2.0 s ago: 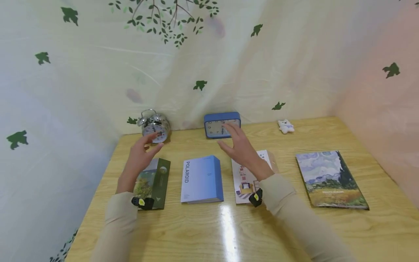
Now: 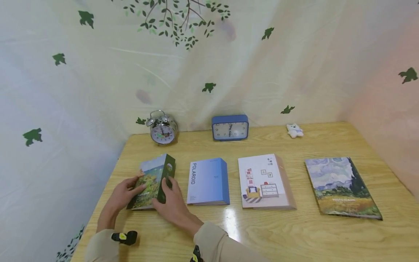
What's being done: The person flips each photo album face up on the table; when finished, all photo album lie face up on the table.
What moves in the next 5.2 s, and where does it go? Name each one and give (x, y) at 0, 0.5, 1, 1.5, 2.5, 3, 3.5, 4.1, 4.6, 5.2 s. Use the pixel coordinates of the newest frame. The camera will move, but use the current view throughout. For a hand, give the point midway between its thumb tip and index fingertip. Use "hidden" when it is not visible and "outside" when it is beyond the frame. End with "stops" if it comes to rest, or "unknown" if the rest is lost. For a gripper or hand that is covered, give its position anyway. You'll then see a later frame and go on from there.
green photo album with seaside painting cover: (151, 182) (156, 178) (154, 175) (145, 177) (143, 183) (141, 185) (140, 186) stops
left hand: (144, 181) (150, 177) (150, 166) (137, 165) (129, 176) (126, 177) (125, 175) (144, 164) (172, 166) (195, 176)
right hand: (158, 186) (161, 173) (162, 166) (149, 170) (153, 188) (153, 190) (157, 177) (181, 161) (209, 163) (221, 174)

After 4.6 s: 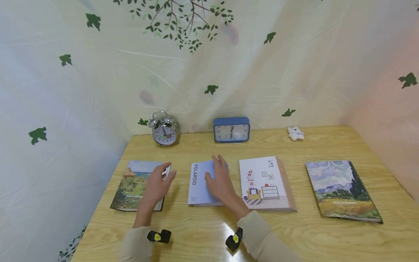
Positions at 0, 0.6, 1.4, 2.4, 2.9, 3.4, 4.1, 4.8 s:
blue Polaroid photo album: (208, 183) (209, 183) (215, 178) (211, 172) (202, 173) (198, 177) (195, 181) (196, 182)
left hand: (174, 167) (197, 177) (211, 175) (208, 159) (198, 159) (189, 164) (183, 173) (193, 159)
right hand: (210, 164) (222, 175) (225, 168) (218, 158) (206, 163) (208, 172) (205, 175) (226, 165)

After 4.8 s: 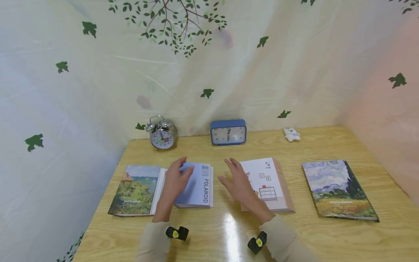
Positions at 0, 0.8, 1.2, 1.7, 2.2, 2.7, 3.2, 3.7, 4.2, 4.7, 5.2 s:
pink and white photo album with cartoon room cover: (264, 185) (264, 185) (263, 185) (268, 184) (272, 181) (276, 178) (267, 175) (253, 174) (244, 177) (245, 181) (249, 183)
left hand: (190, 162) (232, 175) (243, 183) (251, 184) (264, 181) (272, 173) (261, 161) (249, 160) (240, 162) (234, 168) (234, 174)
right hand: (223, 167) (276, 175) (277, 178) (282, 176) (285, 171) (289, 165) (271, 161) (259, 161) (250, 171) (251, 176) (253, 177)

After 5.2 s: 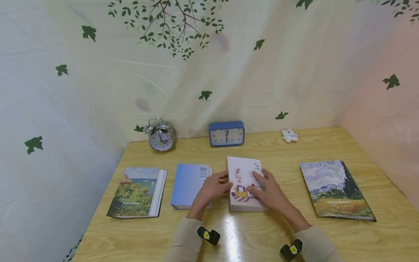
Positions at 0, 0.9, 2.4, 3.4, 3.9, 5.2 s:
dark green photo album with wheat field painting cover: (336, 190) (336, 190) (336, 190) (342, 185) (339, 184) (317, 179)
left hand: (232, 175) (238, 167) (306, 191) (326, 194) (329, 191) (311, 168)
right hand: (251, 178) (276, 179) (355, 181) (359, 175) (357, 173) (324, 168)

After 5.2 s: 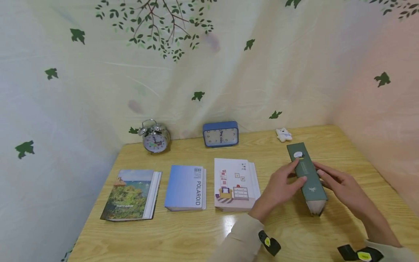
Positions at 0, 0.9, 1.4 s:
dark green photo album with wheat field painting cover: (308, 179) (297, 184) (301, 187)
left hand: (303, 167) (285, 176) (284, 180)
right hand: (316, 168) (303, 180) (305, 182)

